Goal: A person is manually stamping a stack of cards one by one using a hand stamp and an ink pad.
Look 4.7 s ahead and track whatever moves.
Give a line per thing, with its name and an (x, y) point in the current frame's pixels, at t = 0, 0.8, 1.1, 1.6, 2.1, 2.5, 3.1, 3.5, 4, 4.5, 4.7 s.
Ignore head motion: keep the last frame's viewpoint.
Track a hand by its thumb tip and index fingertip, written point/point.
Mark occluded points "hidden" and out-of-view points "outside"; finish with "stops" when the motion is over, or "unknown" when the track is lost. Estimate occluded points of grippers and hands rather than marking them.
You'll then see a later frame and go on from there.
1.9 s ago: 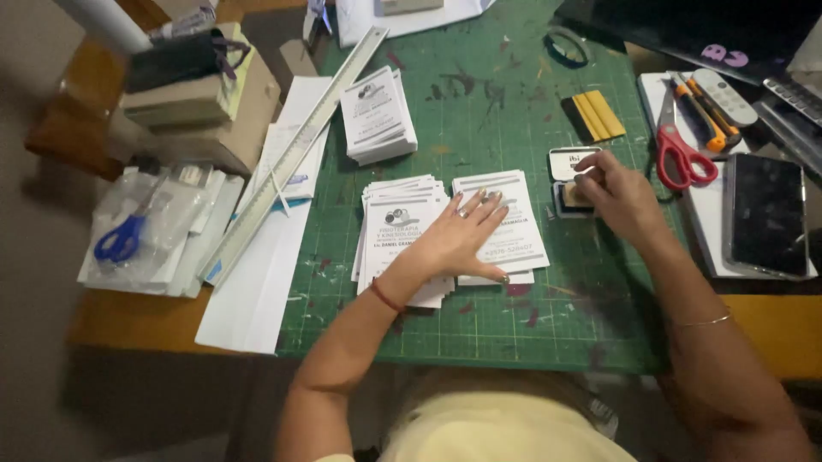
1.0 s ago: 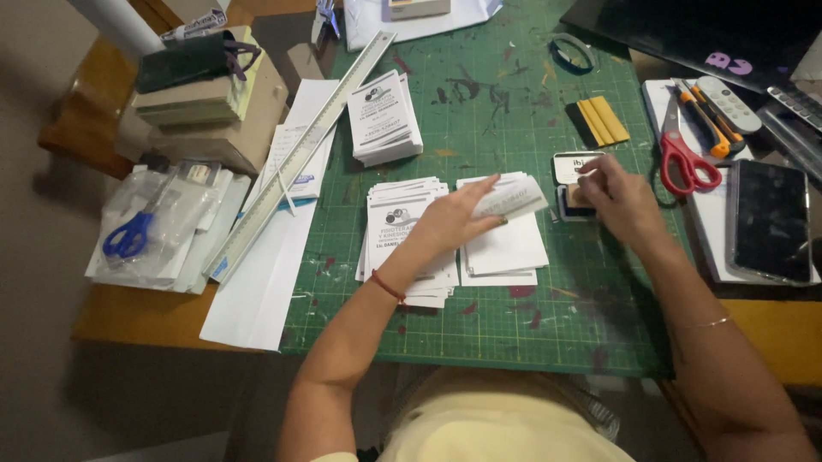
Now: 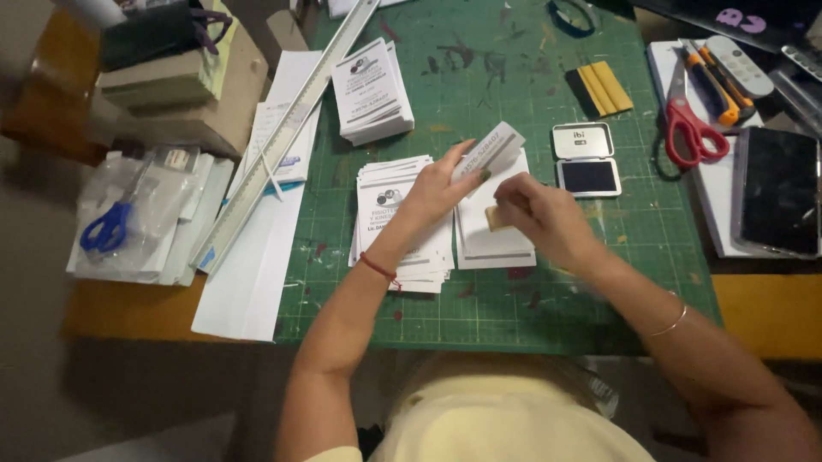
wooden hand stamp: (498, 217) (585, 162) (610, 147) (595, 155) (583, 170) (581, 172) (584, 168) (528, 201) (494, 222) (601, 149) (612, 147)
folded white printed card: (491, 190) (502, 195) (513, 166) (405, 221) stops
folded white printed card: hidden hidden (494, 206) (494, 206) (494, 206) (502, 197) (502, 196) (496, 192) (496, 190) (510, 197) (511, 168)
left hand: (485, 178)/(476, 140) (487, 178)/(486, 140) (457, 148)/(459, 109) (392, 262)/(407, 221) (494, 243)/(500, 174) (498, 245)/(501, 181) (491, 196)/(489, 165) (490, 179)/(486, 155) (493, 178)/(487, 153) (481, 159)/(492, 148) (457, 139)/(462, 153)
right hand: (508, 207)/(497, 193) (608, 142)/(604, 135) (633, 124)/(635, 117) (611, 137)/(610, 129) (592, 158)/(584, 145) (588, 158)/(585, 145) (592, 155)/(588, 140) (541, 188)/(531, 173) (500, 214)/(498, 200) (625, 130)/(623, 124) (640, 122)/(636, 118)

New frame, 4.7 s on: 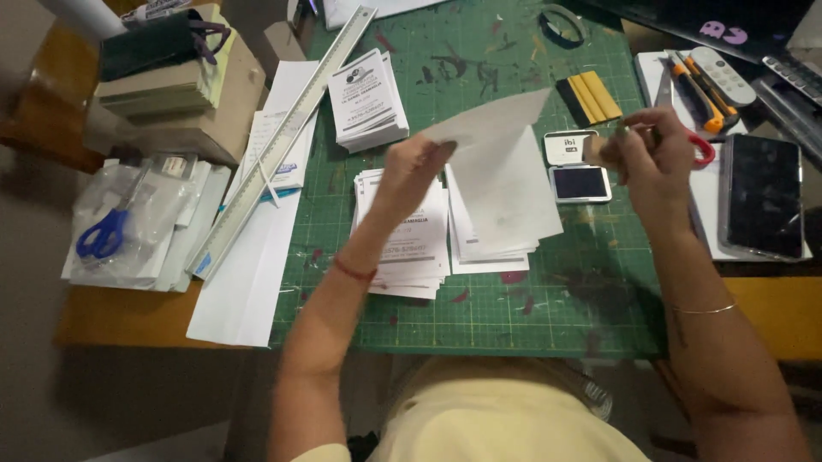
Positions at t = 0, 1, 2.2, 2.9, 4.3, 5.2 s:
wooden hand stamp: (600, 151) (571, 172) (581, 168) (534, 199) (607, 150) (576, 178)
folded white printed card: (502, 173) (404, 227) (404, 227) (404, 227) hidden hidden
folded white printed card: hidden (492, 205) (495, 204) (493, 200) (419, 207) (413, 237)
left hand: (449, 146)/(455, 160) (485, 226)/(490, 186) (499, 224)/(494, 179) (491, 179)/(482, 163) (390, 189)/(397, 154) (581, 434)/(672, 362)
right hand: (626, 127)/(623, 124) (580, 157)/(576, 144) (590, 155)/(583, 142) (546, 184)/(533, 174) (632, 129)/(631, 126) (577, 165)/(575, 151)

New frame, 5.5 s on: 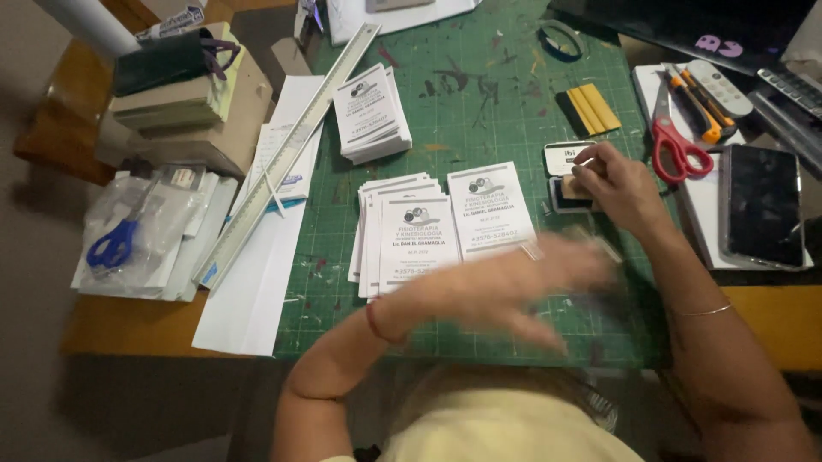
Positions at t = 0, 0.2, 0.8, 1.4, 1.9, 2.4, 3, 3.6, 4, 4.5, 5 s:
wooden hand stamp: (574, 187) (574, 185) (578, 178) (574, 186) (573, 187) (493, 224) (572, 178) (599, 161) (579, 180) (570, 190) (570, 187)
folded white printed card: (492, 212) (494, 213) (493, 214) (495, 214) (493, 212) (487, 203) (491, 201) (411, 240) stops
left hand: (580, 350)/(619, 273) (501, 266)/(500, 191) (490, 254)/(496, 203) (482, 217)/(483, 176) (476, 198)/(475, 174) (475, 194)/(476, 170) (475, 180)/(478, 162) (392, 248)/(407, 211) (443, 242)/(444, 207) (486, 265)/(481, 194) (483, 256)/(486, 194)
right hand: (581, 175)/(578, 159) (577, 176)/(572, 163) (587, 163)/(582, 152) (581, 175)/(573, 162) (581, 174)/(579, 159) (506, 219)/(498, 205) (609, 159)/(601, 151) (622, 143)/(623, 136) (593, 166)/(589, 154) (576, 176)/(574, 160) (572, 179)/(570, 164)

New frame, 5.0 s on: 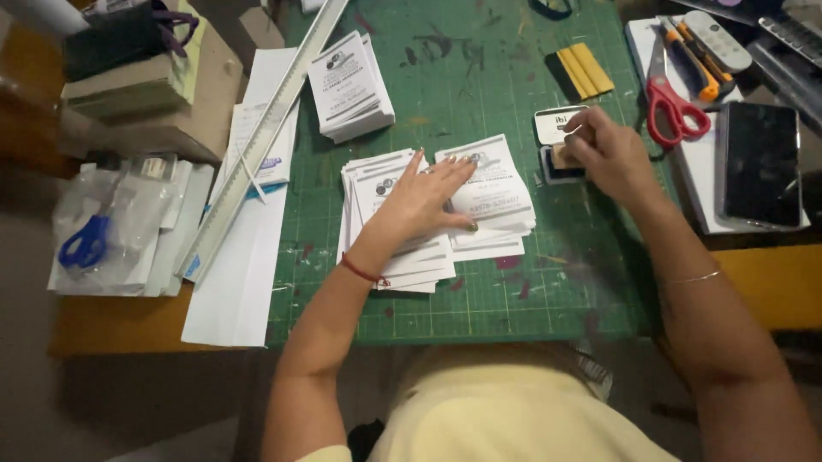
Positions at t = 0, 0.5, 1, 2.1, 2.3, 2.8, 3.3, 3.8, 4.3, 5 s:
wooden hand stamp: (565, 155) (533, 192) (486, 211) (580, 142) (573, 145) (561, 159) (564, 158) (561, 154) (560, 159) (484, 206)
folded white printed card: (485, 189) (485, 176) (485, 177) (402, 224) stops
left hand: (476, 231)/(477, 166) (451, 153)/(452, 153) (451, 150)/(457, 154) (363, 221)/(383, 207) (364, 240)/(382, 229) (479, 238)/(484, 171) (481, 229)/(486, 171) (452, 176)/(470, 160) (460, 159)/(466, 153) (460, 160)/(466, 154)
right hand: (567, 147)/(565, 130) (551, 172)/(535, 159) (494, 201)/(493, 189) (605, 119)/(600, 113) (594, 126)/(589, 118) (566, 142)/(563, 128) (572, 143)/(566, 130) (568, 144)/(564, 128) (567, 149)/(561, 134) (493, 196)/(486, 184)

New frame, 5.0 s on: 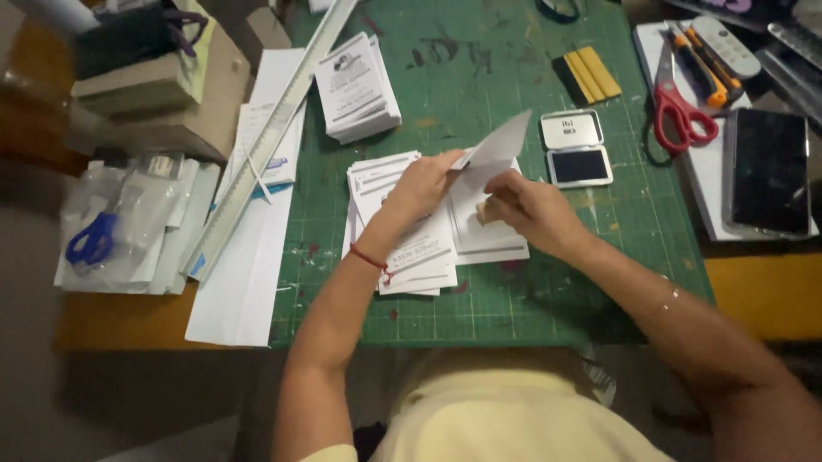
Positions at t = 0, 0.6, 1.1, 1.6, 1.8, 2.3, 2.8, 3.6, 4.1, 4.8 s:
wooden hand stamp: (489, 210) (613, 131) (583, 148) (572, 164) (573, 163) (572, 164) (573, 164) (573, 159) (572, 159) (528, 200)
folded white printed card: (489, 180) (448, 155) (404, 226) stops
left hand: (466, 165)/(471, 159) (391, 133)/(403, 152) (369, 226)/(398, 211) (458, 208)/(472, 180) (494, 246)/(500, 171) (503, 252)/(498, 176) (564, 400)/(644, 317) (491, 245)/(497, 186) (475, 196)/(488, 162) (456, 181)/(473, 150)
right hand: (498, 201)/(491, 189) (644, 109)/(645, 104) (604, 132)/(599, 123) (579, 157)/(573, 141) (579, 153)/(573, 139) (580, 151)/(574, 138) (582, 151)/(576, 136) (579, 148)/(575, 133) (580, 152)/(576, 134) (540, 189)/(528, 177)

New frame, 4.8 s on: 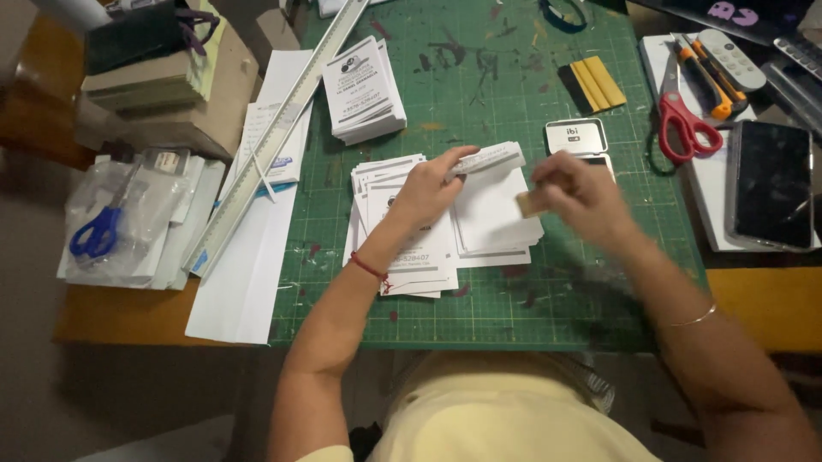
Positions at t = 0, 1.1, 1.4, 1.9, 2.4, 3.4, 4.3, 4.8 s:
wooden hand stamp: (530, 203) (603, 158) (585, 164) (570, 169) (578, 163) (504, 205) (614, 134) (595, 142)
folded white printed card: (493, 196) (433, 156) (413, 224) (413, 215) (413, 215) (413, 215) (413, 215) hidden
folded white printed card: hidden (492, 197) (492, 197) (492, 197) (494, 195) (491, 187) (517, 161) (406, 227)
left hand: (459, 184)/(475, 153) (386, 144)/(384, 105) (375, 246)/(404, 216) (422, 253)/(432, 202) (499, 245)/(502, 179) (483, 173)/(480, 138) (456, 135)/(456, 110) (396, 238)/(409, 198)
right hand: (542, 192)/(531, 180) (629, 138)/(628, 133) (601, 141)/(598, 136) (580, 157)/(579, 146) (584, 155)/(580, 142) (519, 197)/(509, 186) (643, 115)/(643, 110) (616, 125)/(615, 116)

